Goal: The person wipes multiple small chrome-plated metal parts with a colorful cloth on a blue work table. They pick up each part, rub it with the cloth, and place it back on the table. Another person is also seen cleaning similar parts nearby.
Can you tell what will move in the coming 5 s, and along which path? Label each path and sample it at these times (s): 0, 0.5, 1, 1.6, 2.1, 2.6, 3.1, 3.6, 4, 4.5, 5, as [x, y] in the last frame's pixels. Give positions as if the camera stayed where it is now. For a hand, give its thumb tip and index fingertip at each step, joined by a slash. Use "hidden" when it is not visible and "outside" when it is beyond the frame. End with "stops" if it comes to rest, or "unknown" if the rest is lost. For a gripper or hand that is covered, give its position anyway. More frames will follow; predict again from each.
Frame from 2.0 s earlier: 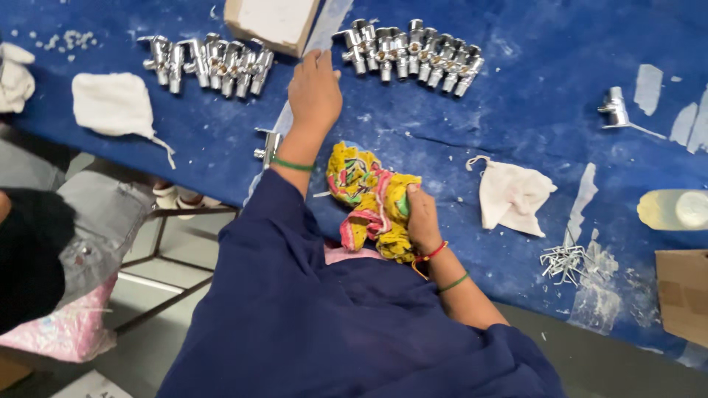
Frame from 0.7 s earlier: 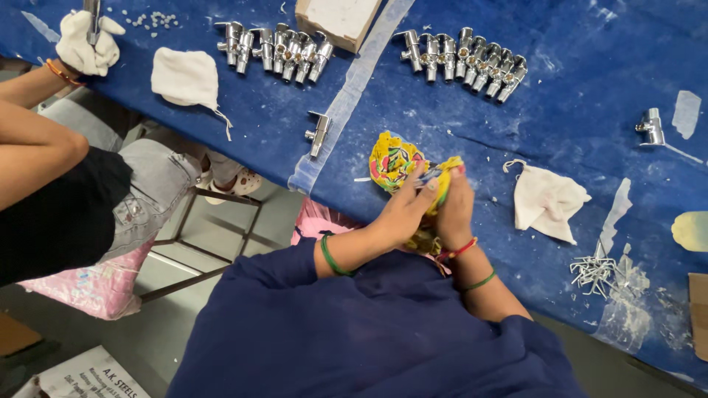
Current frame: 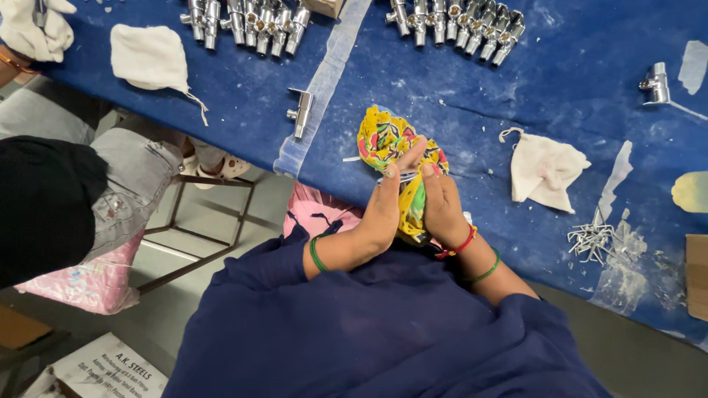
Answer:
yellow floral cloth: [400, 160] [399, 163] [402, 164] [402, 168] [394, 164] [395, 172] [407, 169] [442, 164] [472, 182] [429, 167] [414, 159]
chrome angle valve: [405, 176] [403, 177] [394, 178] [387, 170] [397, 161] [433, 191] [448, 198] [463, 206] [475, 212] [449, 204] [423, 196]
left hand: [388, 164]/[419, 143] [383, 162]/[427, 150] [364, 160]/[425, 162] [352, 154]/[406, 150] [411, 170]/[411, 159] [440, 202]/[436, 185] [441, 205]/[436, 192] [477, 223]/[470, 211] [489, 232]/[477, 220] [435, 206]/[442, 192] [431, 206]/[431, 196]
right hand: [428, 172]/[406, 185] [418, 177]/[406, 194] [409, 185]/[396, 201] [406, 185]/[390, 191] [409, 191]/[408, 180] [435, 185]/[436, 180] [402, 190]/[392, 190] [453, 180]/[449, 173] [496, 178]/[495, 178] [430, 195]/[436, 196] [433, 165]/[439, 147]

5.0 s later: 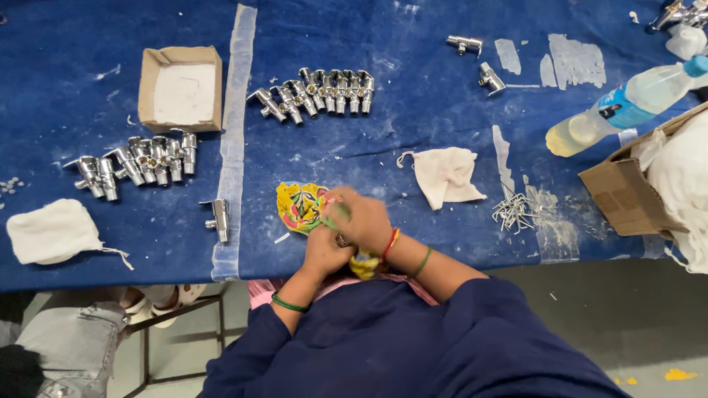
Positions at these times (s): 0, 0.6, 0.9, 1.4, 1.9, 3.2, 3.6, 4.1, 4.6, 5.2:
yellow floral cloth: [312, 212] [317, 213] [332, 220] [304, 219] [313, 221] [322, 234] [307, 227] [321, 236] [293, 226] [336, 232]
chrome angle valve: [343, 238] [346, 237] [303, 220] [295, 233] [275, 229] [300, 243] [289, 232] [298, 243] [324, 229] [316, 222]
left hand: [354, 243]/[352, 234] [354, 246]/[348, 236] [295, 205]/[320, 207] [300, 215]/[313, 195] [245, 228]/[271, 193] [255, 219]/[324, 204] [288, 233]/[302, 216] [269, 227]/[319, 231] [321, 235]/[343, 244] [300, 229]/[324, 255]
right hand: [330, 210]/[329, 193] [327, 199]/[321, 191] [360, 181]/[357, 173] [313, 223]/[315, 212] [291, 253]/[270, 238] [318, 243]/[315, 264] [318, 262]/[314, 245] [346, 216]/[337, 201] [325, 218]/[325, 212] [382, 176]/[362, 163]

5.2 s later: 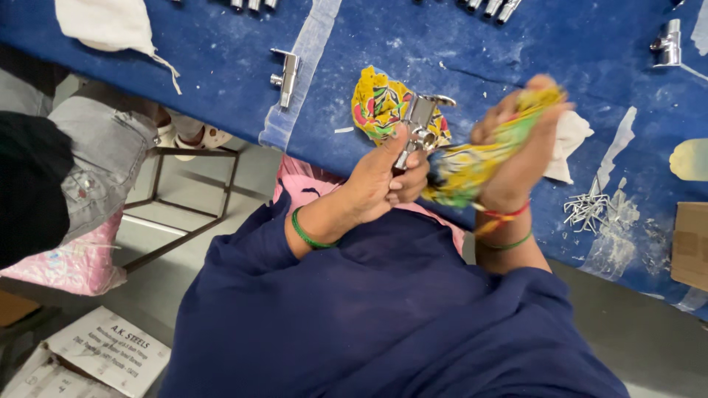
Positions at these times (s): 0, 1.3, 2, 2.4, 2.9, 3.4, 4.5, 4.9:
yellow floral cloth: [442, 149] [411, 143] [410, 143] [409, 149] [395, 139] [391, 140] [391, 136] [402, 137]
chrome angle valve: [418, 128] [419, 137] [396, 113] [384, 116] [343, 104] [299, 80] stops
left hand: [398, 128]/[409, 168] [416, 159]/[411, 136] [378, 124]/[382, 111] [365, 120]/[373, 107] [337, 116]/[330, 103] [301, 85]/[293, 74] outside outside
right hand: [547, 106]/[520, 79] [435, 120]/[421, 118] [392, 149]/[388, 147] [412, 136]/[419, 145] [403, 121]/[414, 120] [403, 121]/[416, 126] [401, 113]/[409, 119] [401, 113]/[411, 124]

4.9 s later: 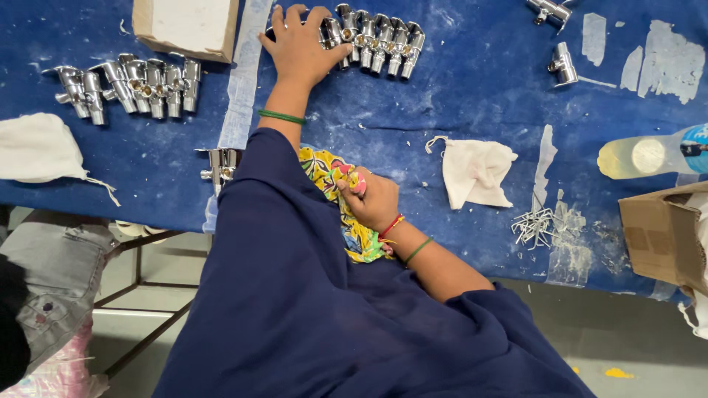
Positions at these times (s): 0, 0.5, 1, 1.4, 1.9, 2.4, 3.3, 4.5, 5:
yellow floral cloth: [345, 201] [346, 204] [338, 207] [344, 207] [353, 230] [351, 217] [333, 213] [352, 232] [355, 234]
chrome angle valve: [310, 59] [307, 83] [304, 107] [293, 115] [345, 187] [313, 214] [324, 238] [329, 234] [322, 228]
chrome angle valve: [331, 39] [326, 78] [320, 121] stops
chrome angle valve: [341, 44] [330, 64] [341, 123] stops
left hand: [345, 49]/[326, 16] [336, 72]/[321, 42] [297, 111]/[290, 100] [292, 124]/[281, 116] [347, 218]/[337, 192] [294, 213]/[316, 176] [275, 222]/[334, 187] [296, 216]/[347, 219] [351, 237]/[343, 225]
right hand: [338, 181]/[352, 185] [338, 180]/[351, 184] [344, 190]/[355, 170] [378, 166]/[367, 165] [361, 178]/[347, 170] [328, 217]/[319, 215] [329, 218]/[323, 233] [339, 254]/[333, 262] [383, 218]/[385, 216]

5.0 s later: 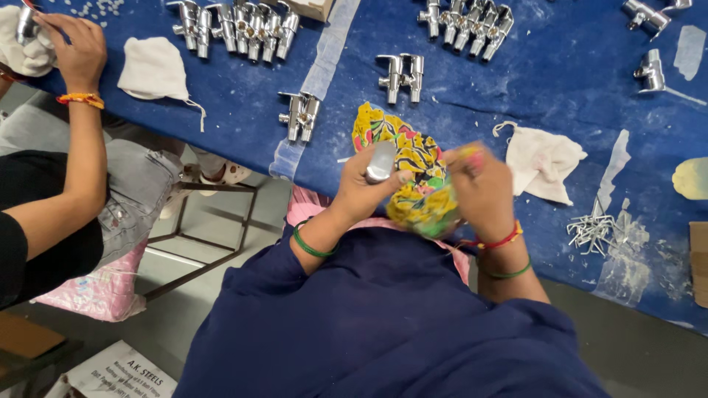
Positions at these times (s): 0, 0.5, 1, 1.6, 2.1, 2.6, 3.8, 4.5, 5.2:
yellow floral cloth: [412, 171] [383, 157] [387, 166] [398, 147] [405, 172] [405, 165] [400, 158] [400, 163] [401, 168]
chrome angle valve: [381, 164] [398, 184] [400, 193] [400, 184] [399, 174] [355, 146] [389, 130] [371, 157] [378, 162]
left hand: [406, 176]/[400, 165] [399, 192]/[406, 176] [407, 195]/[405, 186] [404, 183]/[414, 167] [415, 187]/[411, 182] [320, 119]/[376, 119] [358, 131]/[399, 127] [352, 141]/[379, 124] [347, 141]/[399, 142]
right hand: [443, 157]/[442, 161] [389, 147]/[385, 141] [384, 155]/[375, 149] [363, 187]/[353, 174] [396, 126]/[387, 124] [422, 138]/[421, 123] [391, 158]/[385, 127] [389, 160]/[378, 150] [393, 160]/[379, 177]

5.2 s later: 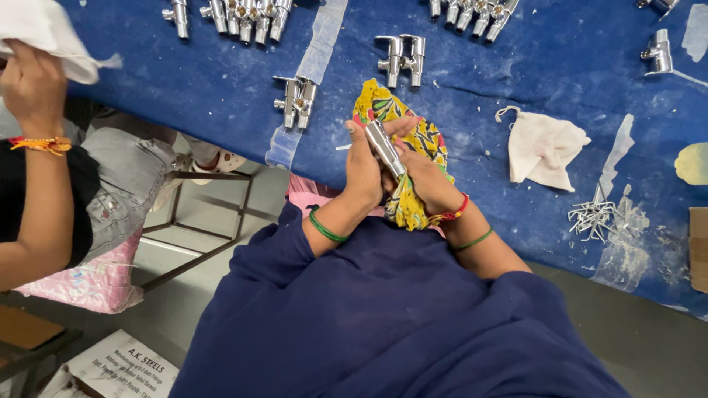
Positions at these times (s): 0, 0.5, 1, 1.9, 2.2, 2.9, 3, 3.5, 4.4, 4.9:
yellow floral cloth: [405, 153] [409, 154] [399, 149] [387, 163] [420, 163] [414, 141] [408, 140] [409, 142] [428, 182] [425, 182]
chrome angle valve: [384, 148] [402, 134] [326, 102] [294, 126] [294, 126] [294, 126] [294, 126] [294, 126] hidden hidden
chrome angle valve: [394, 62] [394, 62] [394, 62] [367, 61] [385, 51] [419, 118] [417, 109] [433, 124] [417, 146] hidden
left hand: [349, 124]/[404, 126] [394, 143]/[395, 130] [333, 118]/[322, 105] [355, 72]/[353, 73] [374, 55]/[375, 51] [419, 131]/[409, 127] [415, 118]/[419, 117] [422, 114]/[428, 105] [394, 117]/[440, 115] unknown
right hand: [397, 145]/[382, 162] [406, 136]/[393, 155] [388, 144]/[380, 153] [390, 134]/[362, 143] [429, 123]/[404, 139] [432, 101]/[407, 99] [429, 99]/[408, 100] [421, 137]/[418, 111] [454, 124]/[436, 130] [423, 131]/[431, 131]

